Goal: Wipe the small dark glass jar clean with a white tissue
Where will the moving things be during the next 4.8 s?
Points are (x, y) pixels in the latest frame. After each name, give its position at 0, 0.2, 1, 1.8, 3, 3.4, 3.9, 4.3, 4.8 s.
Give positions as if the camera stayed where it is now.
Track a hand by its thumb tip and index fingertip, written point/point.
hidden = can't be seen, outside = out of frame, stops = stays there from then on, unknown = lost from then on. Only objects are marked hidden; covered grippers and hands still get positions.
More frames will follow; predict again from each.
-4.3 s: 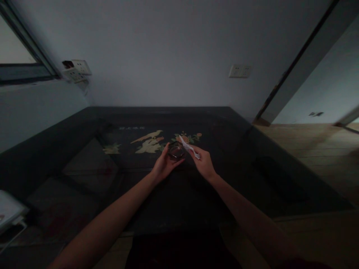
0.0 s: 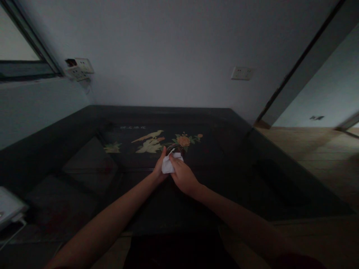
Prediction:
white tissue: (171, 162) (172, 161) (176, 158) (182, 159) (180, 160) (176, 162) (176, 163) (180, 160) (178, 162)
left hand: (166, 149)/(177, 147) (167, 148)/(177, 146) (172, 148)/(178, 148) stops
right hand: (172, 170)/(167, 155) (173, 169)/(169, 155) (173, 163)/(170, 159) (180, 153)/(173, 152) (178, 158)/(172, 150) (177, 167)/(171, 162) (176, 168)/(174, 164) (179, 156)/(173, 154) (178, 166)/(177, 167)

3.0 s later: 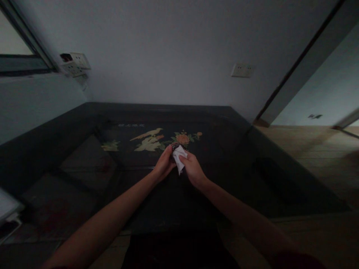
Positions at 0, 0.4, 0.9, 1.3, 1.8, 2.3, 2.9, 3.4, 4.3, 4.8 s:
right hand: (177, 156)/(171, 148) (176, 165)/(170, 160) (175, 166)/(173, 162) (178, 154)/(172, 152) (177, 165)/(176, 165) (172, 159)/(170, 161) (168, 168)/(174, 163) (174, 163)/(171, 153) (177, 164)/(175, 164) (177, 160)/(172, 152)

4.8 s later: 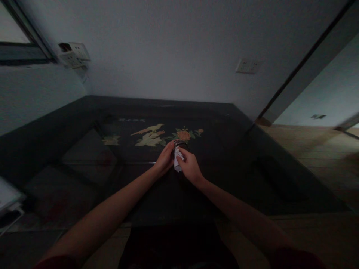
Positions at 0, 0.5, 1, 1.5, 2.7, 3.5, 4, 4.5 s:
right hand: (178, 156)/(173, 148) (180, 160)/(176, 159) (178, 157)/(173, 145) (179, 160)/(176, 160) (180, 161)/(174, 159) (179, 155)/(173, 149) (180, 160)/(176, 159) (179, 154)/(175, 148)

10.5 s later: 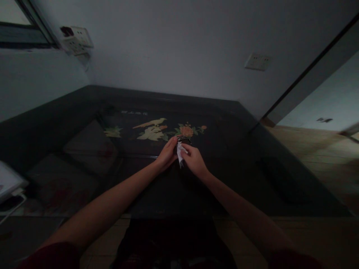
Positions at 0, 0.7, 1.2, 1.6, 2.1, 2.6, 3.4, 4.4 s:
right hand: (180, 152)/(174, 146) (183, 155)/(177, 153) (183, 153)/(175, 145) (183, 156)/(178, 155) (183, 153)/(175, 147) (181, 153)/(174, 151) (182, 154)/(174, 150) (184, 156)/(180, 156)

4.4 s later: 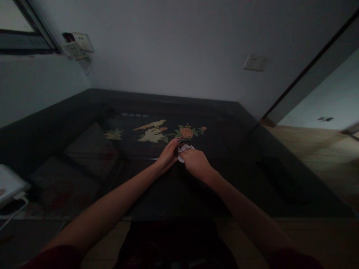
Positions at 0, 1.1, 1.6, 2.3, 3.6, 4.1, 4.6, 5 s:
white tissue: (183, 152) (183, 151) (182, 152) (183, 152) (182, 153) (182, 153) (182, 153) (190, 143)
right hand: (184, 157)/(180, 158) (183, 156)/(180, 157) (182, 153)/(175, 145) (183, 157)/(180, 157) (184, 158)/(179, 157) (183, 151)/(175, 145) (183, 162)/(177, 154) (185, 149)/(182, 145)

